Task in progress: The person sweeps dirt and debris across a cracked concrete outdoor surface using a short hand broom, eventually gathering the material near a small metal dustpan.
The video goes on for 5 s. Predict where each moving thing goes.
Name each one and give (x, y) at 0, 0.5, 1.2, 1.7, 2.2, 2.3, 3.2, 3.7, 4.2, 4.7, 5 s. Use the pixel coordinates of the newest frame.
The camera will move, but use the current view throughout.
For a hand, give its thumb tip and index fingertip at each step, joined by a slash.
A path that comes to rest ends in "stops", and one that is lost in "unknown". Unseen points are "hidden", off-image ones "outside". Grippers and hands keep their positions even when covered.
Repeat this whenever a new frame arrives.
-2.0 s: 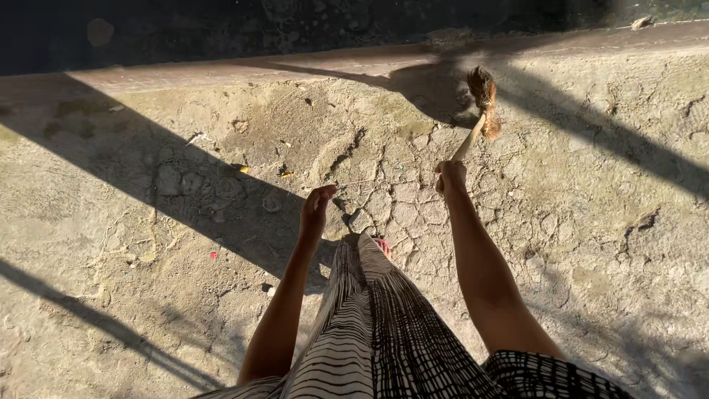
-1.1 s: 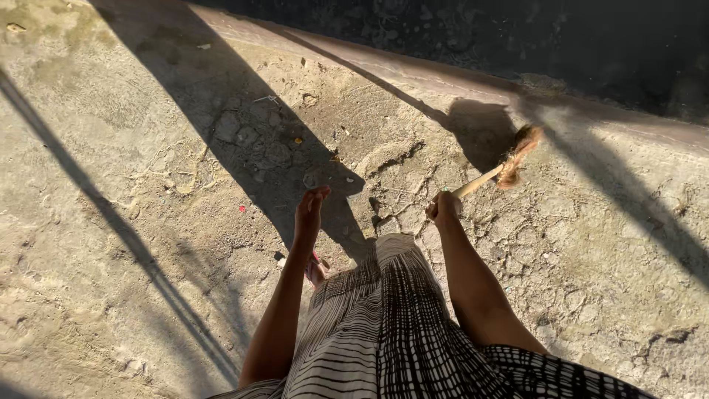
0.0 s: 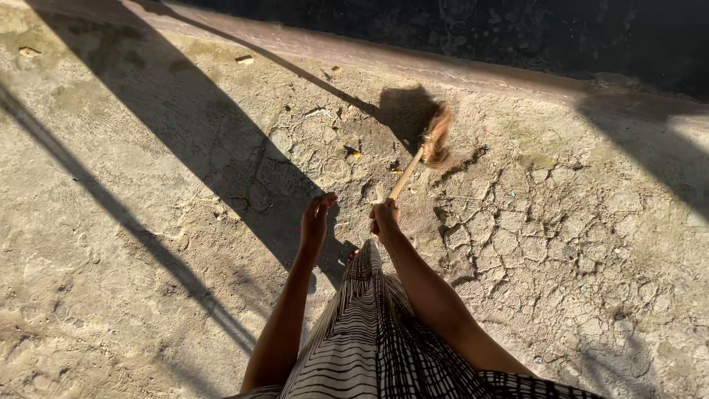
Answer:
wooden-handled fiber broom: (415, 162) (405, 158) (339, 176) (258, 174) (274, 193) (251, 182) (291, 110) (287, 98) (178, 84) (129, 73) (210, 111)
left hand: (324, 200)/(333, 194) (325, 216)/(335, 209) (287, 261)/(297, 251) (200, 245)/(212, 236) (172, 236)/(184, 227) (171, 235)/(182, 226) (168, 177)/(179, 170) (136, 175)/(148, 168) (98, 174)/(113, 168) (69, 139)/(87, 133) (51, 152)/(68, 147)
right hand: (373, 212)/(379, 206) (375, 249)/(390, 225) (348, 259)/(353, 238) (269, 222)/(270, 222) (249, 238)/(253, 237) (238, 225)/(239, 225) (266, 161)/(272, 156) (255, 152)/(270, 142) (163, 132)/(166, 129) (156, 147)/(174, 128) (181, 158)/(184, 155)

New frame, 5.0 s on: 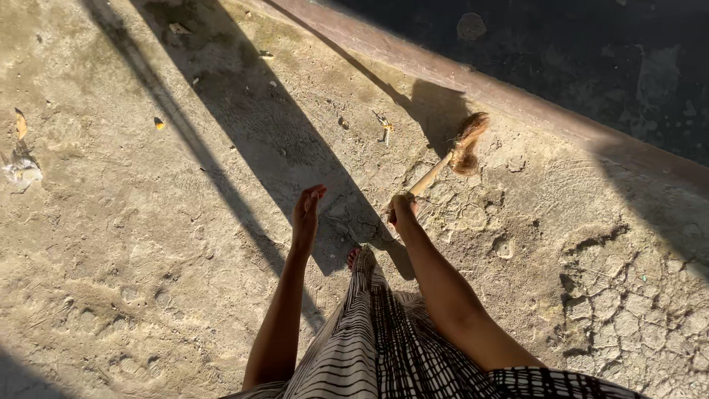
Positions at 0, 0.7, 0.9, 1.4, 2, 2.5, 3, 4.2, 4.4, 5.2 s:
wooden-handled fiber broom: (440, 166) (377, 172) (326, 141) (393, 84) (292, 40) (293, 28) (250, 24) (234, 152) (198, 111) (128, 87)
left hand: (314, 193)/(321, 186) (271, 207)/(281, 199) (277, 207)/(284, 199) (297, 155)/(302, 148) (311, 127)/(311, 122) (264, 122)/(266, 117) (254, 105)/(255, 100) (222, 137)/(221, 133) (192, 174)/(192, 168) (120, 163)/(130, 161)
right hand: (391, 204)/(396, 202) (343, 210)/(353, 209) (324, 181)/(337, 178) (383, 147)/(389, 138) (316, 63)/(329, 57) (308, 53)/(317, 47) (309, 65)/(312, 64) (272, 109)/(264, 114) (235, 89)/(238, 83) (155, 88)/(157, 88)

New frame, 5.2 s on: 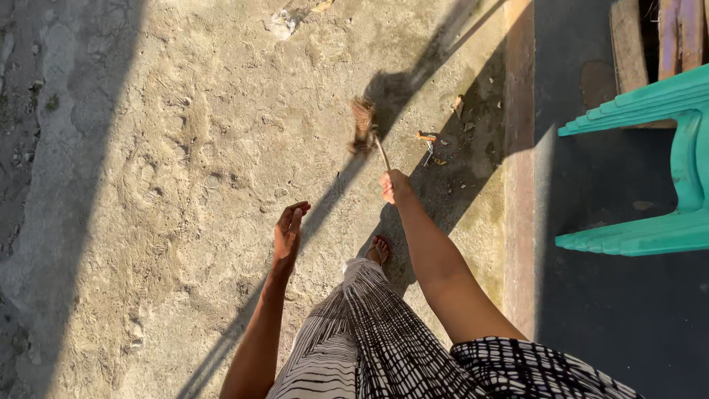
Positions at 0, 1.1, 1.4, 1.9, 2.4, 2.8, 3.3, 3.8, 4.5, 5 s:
wooden-handled fiber broom: (377, 142) (448, 147) (412, 191) (416, 44) outside outside outside outside outside outside
crumpled white plastic scrap: (281, 23) (281, 23) (281, 23) (281, 23) (281, 23) (281, 23) (281, 23) outside outside outside
left hand: (299, 209)/(306, 203) (362, 52)/(372, 62) (350, 47)/(360, 56) (315, 25)/(327, 33) (233, 6)/(245, 11) outside outside outside outside outside
right hand: (386, 163)/(386, 165) (381, 169)/(400, 170) (377, 169)/(379, 177) (362, 89)/(357, 97) (247, 29)/(256, 34) outside outside outside outside outside

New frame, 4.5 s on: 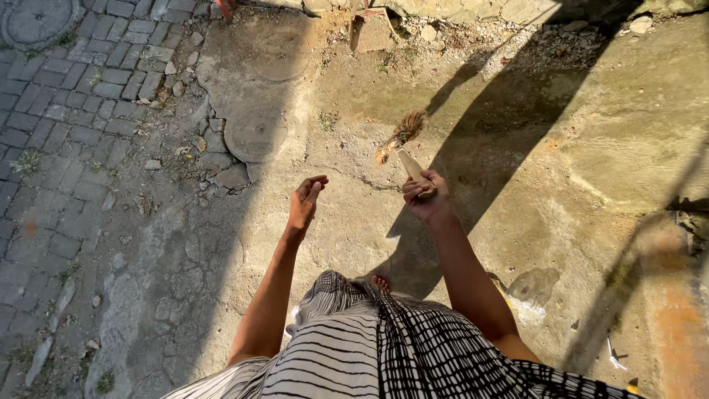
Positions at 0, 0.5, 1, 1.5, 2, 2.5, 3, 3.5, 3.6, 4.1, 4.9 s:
wooden-handled fiber broom: (404, 156) (419, 64) (405, 29) outside (414, 7) (426, 65) (437, 162) (491, 284) (521, 310) (598, 297) outside
long-handled metal dustpan: (372, 30) (372, 30) (372, 30) (372, 30) (369, 23) (397, 48) (450, 134) (487, 195) (498, 206) (547, 238) (581, 307)
crumpled white plastic scrap: (527, 310) (527, 310) (527, 310) (527, 310) (527, 310) (527, 310) (527, 310) (527, 310) (564, 316) (607, 384) (607, 384)
left hand: (319, 183)/(325, 177) (298, 54)/(304, 55) outside (344, 14)/(336, 10) (363, 18)/(360, 25) (389, 15)/(389, 15) (436, 94)/(436, 94) (486, 164)/(484, 162) (490, 173)/(491, 172) (542, 210)/(535, 209) (572, 281)/(576, 287)
right hand: (422, 172)/(415, 177) (409, 73)/(405, 79) (404, 23)/(405, 26) outside (427, 2)/(423, 4) (409, 78)/(406, 78) (392, 163)/(391, 169) (446, 268)/(450, 278) (473, 291)/(477, 300) (565, 317)/(559, 318) outside

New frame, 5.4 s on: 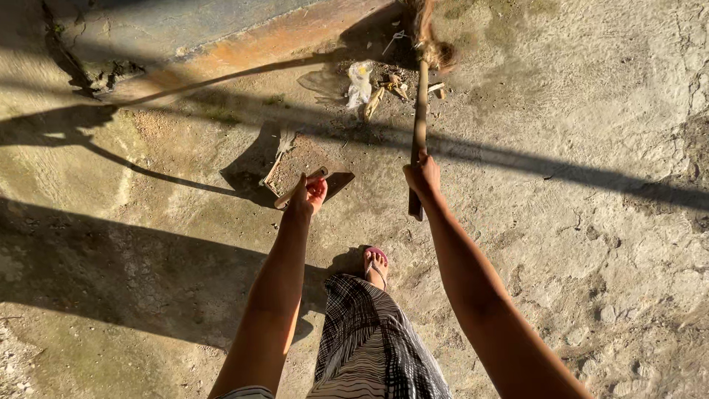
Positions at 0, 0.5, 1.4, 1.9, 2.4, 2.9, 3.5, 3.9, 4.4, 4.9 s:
wooden-handled fiber broom: (422, 100) (448, 140) (413, 196) (401, 196) (383, 150) (467, 180) (420, 201) (404, 194) (410, 120) (415, 119)
crumpled white plastic scrap: (359, 84) (359, 84) (317, 168) (305, 201) (305, 201) (305, 201) (305, 201) (305, 201) hidden hidden
left hand: (302, 171)/(313, 178) (333, 166)/(336, 168) (334, 217)/(321, 208) (333, 239)/(320, 226) (323, 257)/(316, 240) (323, 256)/(313, 240) (307, 288)/(302, 268) (310, 270)/(307, 254) (336, 183)/(317, 182) (313, 175)/(304, 179)
right hand: (413, 164)/(421, 150) (429, 192)/(436, 185) (464, 249)/(450, 219) (450, 240)/(432, 220) (422, 202)/(413, 171) (459, 241)/(460, 231) (435, 270)/(433, 248) (450, 265)/(441, 231) (433, 161)/(433, 142) (444, 165)/(435, 145)

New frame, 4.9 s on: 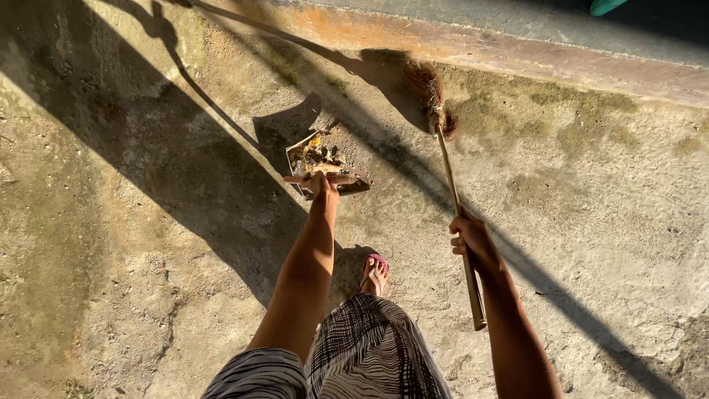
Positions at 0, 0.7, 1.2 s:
wooden-handled fiber broom: (449, 172) (292, 70) outside
long-handled metal dustpan: (325, 164) (209, 150) outside
crumpled white plastic scrap: hidden (217, 176) (68, 22)
left hand: (331, 166)/(322, 164) (139, 177)/(136, 180) outside
right hand: (449, 228)/(454, 205) (336, 114)/(345, 114) outside

